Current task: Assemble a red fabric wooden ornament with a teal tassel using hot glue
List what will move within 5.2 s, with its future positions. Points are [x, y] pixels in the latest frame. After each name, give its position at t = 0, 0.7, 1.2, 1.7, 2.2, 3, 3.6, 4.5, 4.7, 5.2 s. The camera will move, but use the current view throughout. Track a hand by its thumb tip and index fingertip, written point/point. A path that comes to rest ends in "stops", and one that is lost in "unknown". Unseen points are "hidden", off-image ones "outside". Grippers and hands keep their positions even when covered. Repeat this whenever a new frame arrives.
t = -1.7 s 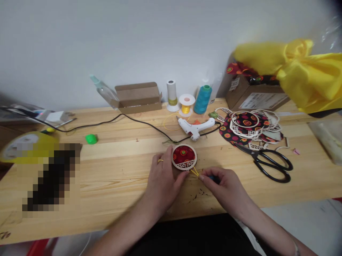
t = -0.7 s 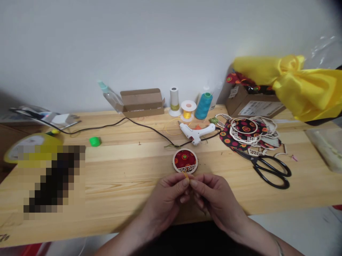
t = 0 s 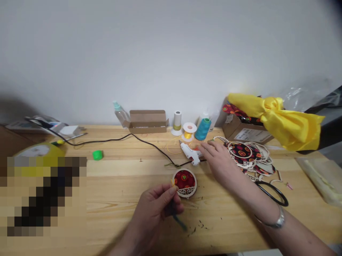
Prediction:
white hot glue gun: [191, 154] [198, 151] [209, 165] [205, 181] [203, 180] [203, 179] [204, 180] [215, 155] [214, 150] [214, 149]
teal tassel with yellow loop: [175, 212] [163, 204] [168, 195] stops
left hand: [179, 187]/[179, 195] [176, 176]/[177, 181] [176, 167]/[178, 172] [174, 166]/[175, 171] stops
right hand: [211, 158]/[197, 149] [205, 156]/[195, 147] [201, 168]/[199, 163] [195, 187]/[201, 184] [194, 186]/[201, 183] [193, 186]/[201, 183] [193, 186]/[202, 183] [211, 157]/[212, 167] [220, 144]/[213, 161] [225, 141]/[211, 162]

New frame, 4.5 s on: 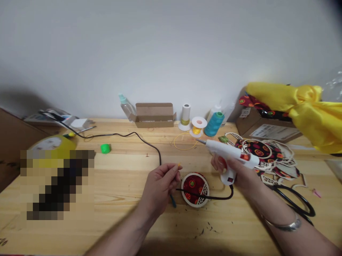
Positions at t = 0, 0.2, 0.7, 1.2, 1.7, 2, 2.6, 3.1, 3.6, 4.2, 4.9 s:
white hot glue gun: [230, 156] [229, 149] [228, 148] [221, 161] [222, 157] [221, 157] [220, 155] [194, 153] [177, 147] [176, 145] [179, 145]
teal tassel with yellow loop: [172, 197] [172, 197] [172, 198] [172, 199] [178, 170] [172, 199] [171, 201] [174, 200] [176, 200] [170, 196] [172, 195]
left hand: [181, 166]/[182, 169] [181, 166]/[182, 169] [181, 166]/[182, 169] [181, 166]/[182, 169] [182, 166]/[182, 169] [181, 167]/[182, 170] [183, 167]/[184, 171] [208, 192]/[214, 196] [187, 174]/[194, 179] [181, 171]/[185, 169] [182, 174]/[186, 172]
right hand: [225, 157]/[224, 168] [236, 143]/[226, 162] [242, 139]/[224, 162] [222, 167]/[213, 172] [216, 163]/[209, 165] [214, 167]/[210, 167] [213, 158]/[211, 162] [187, 160]/[191, 162] [191, 165]/[187, 150] [254, 156]/[258, 148] [281, 146]/[285, 148]

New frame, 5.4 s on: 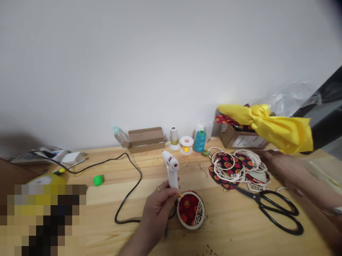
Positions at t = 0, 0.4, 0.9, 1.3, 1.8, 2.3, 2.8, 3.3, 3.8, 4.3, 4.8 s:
teal tassel with yellow loop: [167, 226] [166, 231] [180, 196] [183, 199] [184, 199] [183, 197] [183, 199] [183, 196] [186, 204] [184, 200] [187, 203]
long translucent glue stick: hidden [280, 153] [232, 182] [222, 202] [231, 200] [229, 201] [235, 200] [235, 196] [241, 194] [231, 199] [234, 209]
left hand: [176, 194]/[183, 197] [177, 194]/[183, 198] [175, 193]/[182, 195] [178, 197]/[187, 199] [178, 196]/[188, 196] [176, 195]/[186, 196] [178, 196]/[187, 193] [179, 194]/[184, 194] [181, 197]/[185, 188] [180, 192]/[183, 182] [186, 197]/[190, 189]

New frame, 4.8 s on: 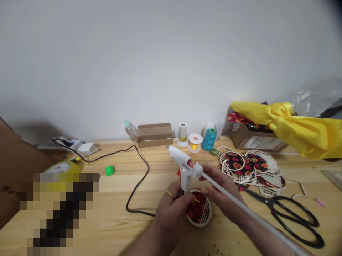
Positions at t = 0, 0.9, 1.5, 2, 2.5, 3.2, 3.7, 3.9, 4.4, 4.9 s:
white hot glue gun: [185, 164] [239, 118] [225, 181] [226, 184] [223, 188] stops
teal tassel with yellow loop: [196, 201] [172, 222] [178, 201] [177, 203] stops
long translucent glue stick: [251, 213] [293, 187] [284, 206] [282, 211] [285, 214] stops
left hand: [195, 195]/[199, 187] [179, 200]/[183, 204] [187, 174]/[188, 178] [185, 175]/[188, 179] stops
right hand: [200, 191]/[197, 169] [220, 131]/[220, 124] [217, 185]/[211, 179] [214, 193]/[218, 190] [213, 195]/[217, 194] [213, 195]/[220, 196] [212, 194]/[220, 196] stops

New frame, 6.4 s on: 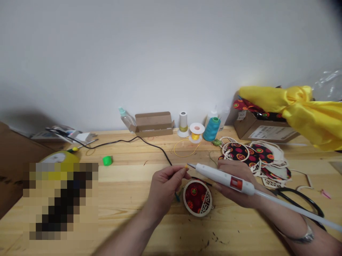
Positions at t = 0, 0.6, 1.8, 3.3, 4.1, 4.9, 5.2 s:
white hot glue gun: [224, 178] [223, 180] [226, 179] [220, 174] [221, 176] [217, 176] [225, 168]
teal tassel with yellow loop: [177, 195] [177, 195] [177, 195] [238, 222] [221, 206] [215, 203] [246, 206]
long translucent glue stick: [298, 210] [297, 210] [300, 211] [284, 216] [300, 223] [296, 220] [303, 209]
left hand: [186, 169]/[189, 170] [185, 168]/[188, 170] [184, 168]/[187, 170] [318, 255]/[328, 236] [291, 238]/[274, 228] [285, 236]/[274, 229] [251, 215]/[263, 210]
right hand: [212, 184]/[223, 187] [212, 183]/[224, 187] [214, 184]/[223, 187] [211, 180]/[218, 182] [211, 181]/[213, 178] [209, 182]/[214, 182] [215, 174]/[223, 178]

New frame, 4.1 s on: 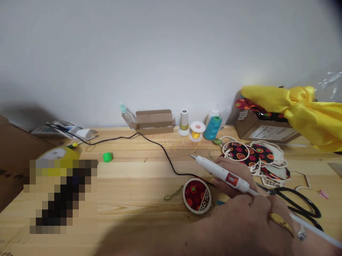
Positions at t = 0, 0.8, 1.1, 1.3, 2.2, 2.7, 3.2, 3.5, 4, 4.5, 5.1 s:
white hot glue gun: [222, 174] [218, 174] [226, 167] [229, 165] [223, 176] stops
teal tassel with yellow loop: [221, 203] [215, 201] [246, 203] [192, 164] [176, 190] stops
long translucent glue stick: [299, 221] [295, 218] [303, 208] [306, 205] [292, 207] stops
left hand: [290, 236]/[273, 226] [284, 233]/[273, 227] [252, 213]/[263, 208] [192, 165]/[197, 168] [188, 162]/[189, 168] stops
right hand: [211, 179]/[214, 176] [210, 180]/[215, 180] [216, 172]/[224, 177] [219, 168]/[222, 174] [213, 179]/[224, 184] stops

